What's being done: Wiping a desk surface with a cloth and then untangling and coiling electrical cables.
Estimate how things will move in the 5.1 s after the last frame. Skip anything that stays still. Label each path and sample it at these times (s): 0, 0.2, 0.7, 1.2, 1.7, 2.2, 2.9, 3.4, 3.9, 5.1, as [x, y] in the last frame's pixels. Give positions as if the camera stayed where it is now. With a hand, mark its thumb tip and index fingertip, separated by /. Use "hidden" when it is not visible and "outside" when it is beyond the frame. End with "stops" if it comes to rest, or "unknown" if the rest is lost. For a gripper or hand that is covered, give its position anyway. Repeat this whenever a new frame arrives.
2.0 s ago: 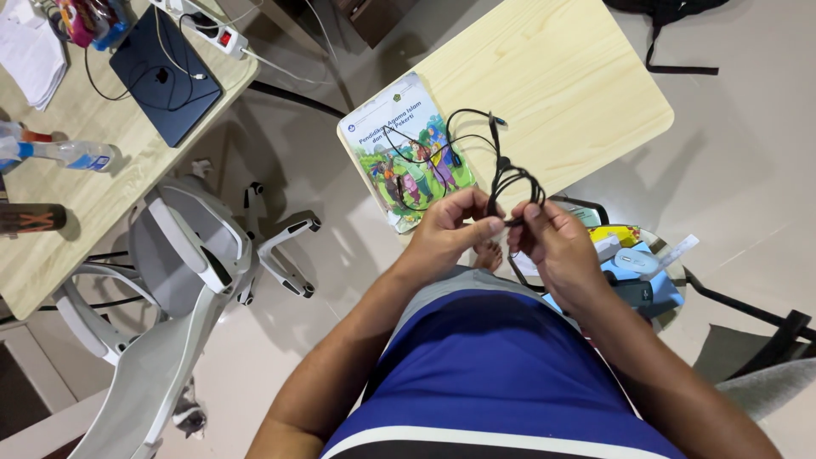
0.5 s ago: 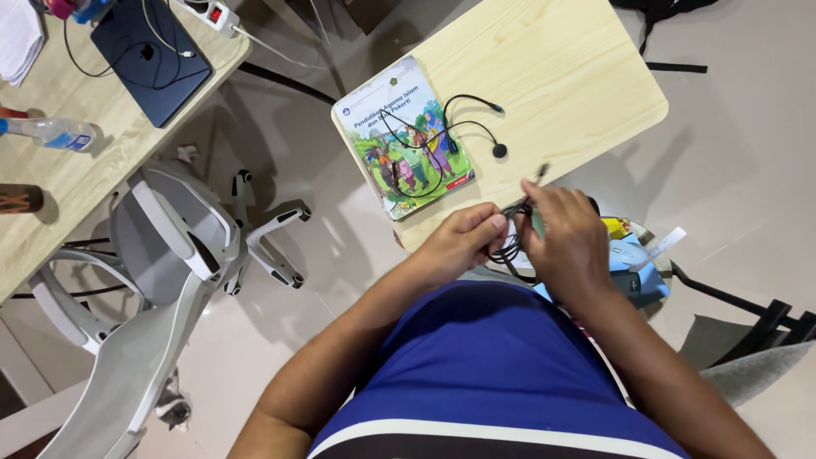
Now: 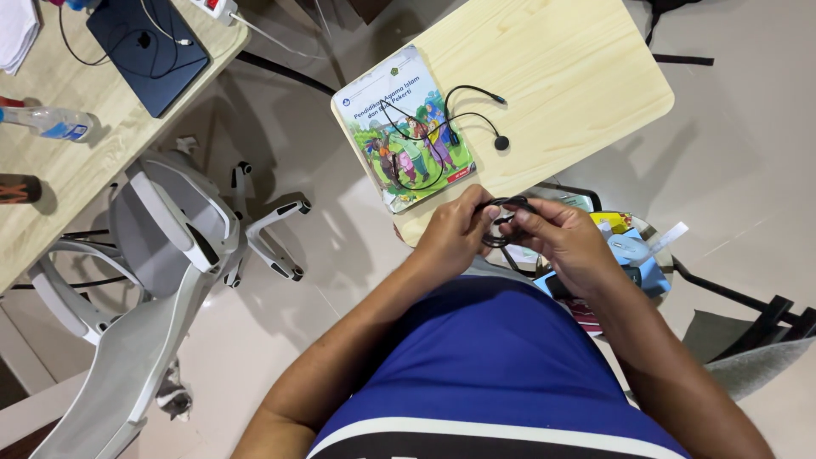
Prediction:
black USB cable: [505, 219] [508, 221] [499, 229] [545, 135] [518, 115] [513, 121] stops
black charging cable with round puck: [418, 143] [418, 143] [418, 143] [418, 143] [418, 143] [390, 146] [474, 201] [517, 288] [446, 233] [412, 340]
left hand: [498, 210]/[492, 213] [499, 209]/[493, 212] [483, 215]/[482, 229] [425, 225]/[426, 227] [357, 211]/[362, 218] [351, 162]/[351, 164] [417, 212]/[429, 176] [432, 201]/[430, 207] [371, 171]/[352, 204] [272, 304]/[245, 308]
right hand: [522, 214]/[507, 207] [526, 215]/[508, 212] [516, 230]/[510, 210] [565, 136]/[567, 128] [528, 118]/[548, 98] [383, 126]/[387, 130] [471, 216]/[450, 216] [591, 306]/[569, 277] [581, 324]/[556, 314] [571, 423]/[578, 411]

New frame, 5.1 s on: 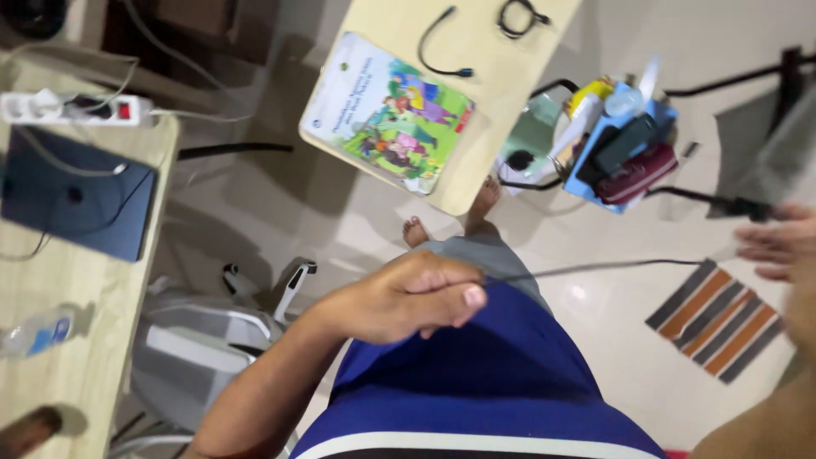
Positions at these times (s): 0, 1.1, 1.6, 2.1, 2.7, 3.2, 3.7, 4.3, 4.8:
black charging cable with round puck: [574, 269] [586, 274] [587, 242] [523, 254] [485, 232] [453, 219] [454, 216] [445, 214] [444, 217]
left hand: [483, 298]/[450, 325] [699, 318]/[662, 363] [688, 280]/[654, 321] [548, 230]/[532, 285] [448, 220]/[472, 229] [411, 188]/[429, 197] [429, 202]/[429, 197] [410, 182]/[413, 179] [410, 179]/[422, 187]
right hand: [795, 227]/[781, 218] [667, 290]/[646, 278] [626, 259]/[623, 276] [562, 242]/[545, 227] [486, 208]/[478, 205] [444, 207]/[432, 191] [439, 188]/[435, 184] [428, 199]/[422, 170] [434, 210]/[431, 191]

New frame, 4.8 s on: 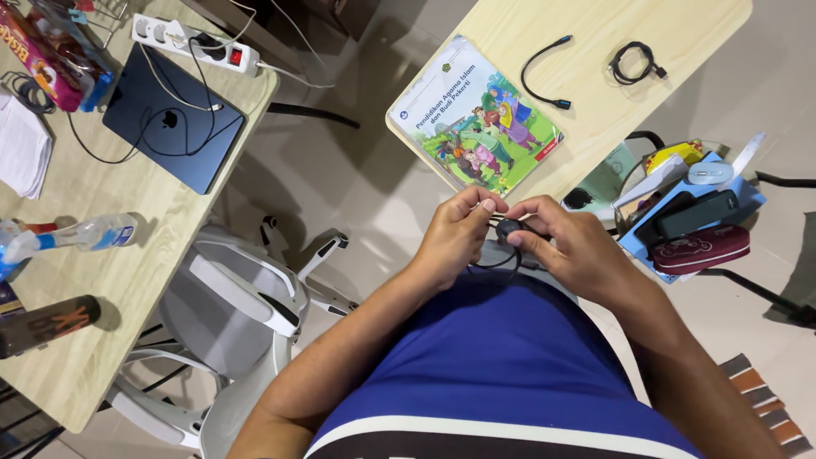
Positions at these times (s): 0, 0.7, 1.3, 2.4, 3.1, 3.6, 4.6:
black charging cable with round puck: [501, 242] [508, 251] [509, 235] [504, 234] [509, 220] [513, 218] [512, 248]
left hand: [492, 200]/[500, 211] [493, 213]/[499, 214] [493, 199]/[492, 221] [507, 203]/[498, 213] [498, 204]/[497, 208] [510, 221]/[504, 230] [507, 242]/[498, 225]
right hand: [513, 239]/[512, 218] [510, 232]/[497, 218] [506, 250]/[516, 218] [520, 218]/[509, 198] [512, 215]/[515, 191] [529, 198]/[513, 194] [514, 223]/[503, 222]

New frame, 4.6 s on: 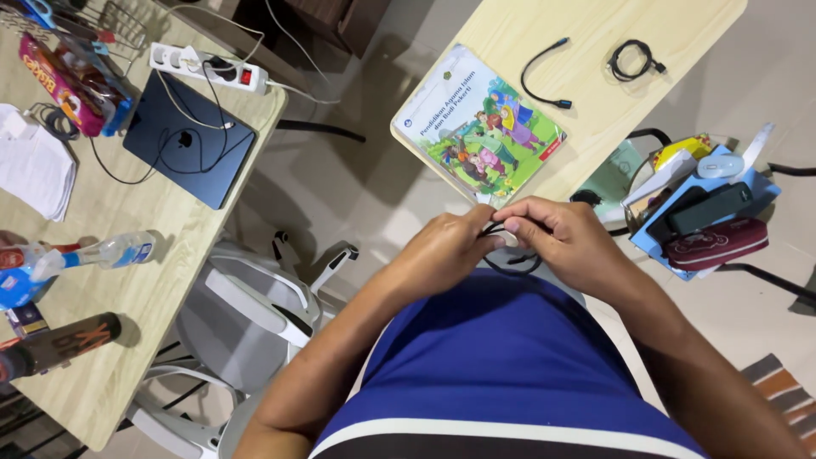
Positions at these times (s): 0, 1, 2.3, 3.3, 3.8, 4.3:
black charging cable with round puck: [510, 247] [487, 217] [515, 227] [517, 219] [521, 213] [510, 214]
left hand: [504, 241]/[495, 224] [460, 172]/[464, 218] [499, 207]/[496, 224] [499, 194]/[508, 188] [502, 193]/[521, 211] [493, 217]/[501, 213]
right hand: [510, 222]/[500, 222] [530, 229]/[519, 233] [532, 193]/[518, 185] [541, 189]/[536, 187] [548, 182]/[551, 179] [530, 199]/[529, 184]

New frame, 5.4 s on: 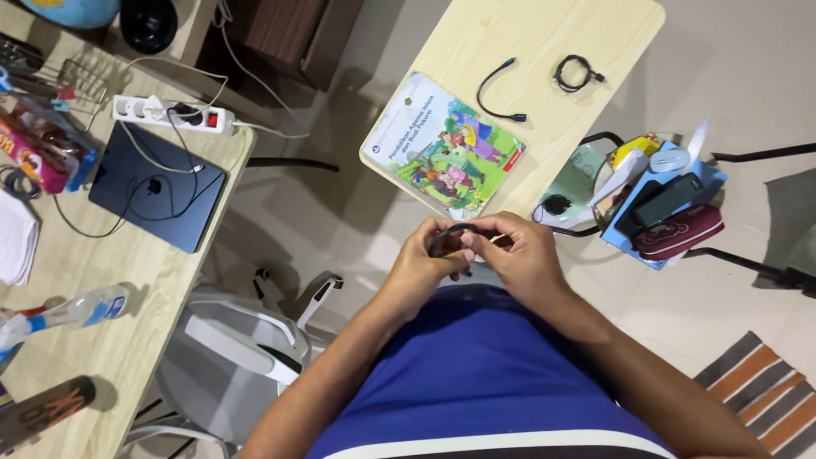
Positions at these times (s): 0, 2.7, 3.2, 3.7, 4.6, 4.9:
black charging cable with round puck: [455, 242] hidden [786, 76] stops
black power adapter with cord: [556, 204] [519, 203] [536, 181] [611, 209] [604, 229] [612, 245]
left hand: [471, 254]/[463, 236] [536, 206]/[535, 206] [542, 185]/[529, 181] [628, 202]/[613, 195] [614, 219]/[615, 206] [637, 259]/[636, 237]

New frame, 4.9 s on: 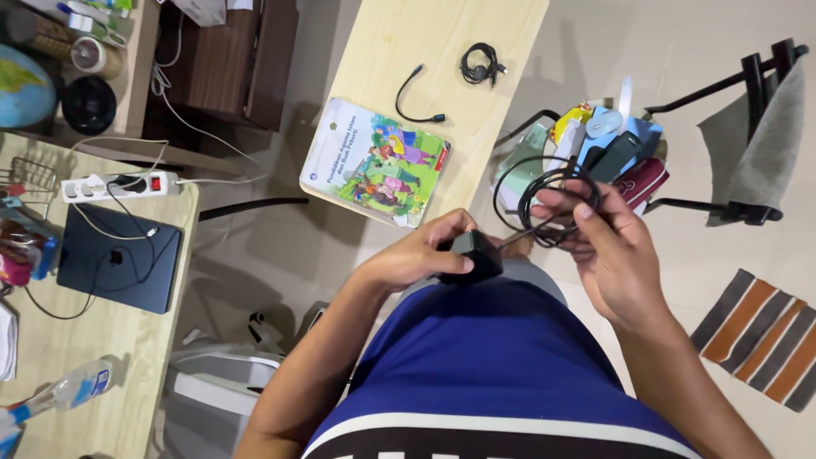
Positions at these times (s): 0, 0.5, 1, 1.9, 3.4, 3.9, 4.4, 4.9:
black power adapter with cord: [471, 256] [473, 231] [474, 254] [473, 244] [449, 206] [469, 246] stops
left hand: [473, 268]/[477, 244] [492, 242]/[492, 186] [502, 223]/[519, 232] [487, 200]/[503, 219] [445, 202]/[440, 195] [490, 214]/[488, 225] [487, 239]/[501, 218] [480, 214]/[502, 208]
right hand: [580, 207]/[568, 186] [539, 226]/[538, 179] [559, 216]/[529, 204] [515, 225]/[521, 219] [570, 216]/[553, 220] [517, 211]/[527, 196] [567, 192]/[552, 208] [577, 208]/[567, 190]

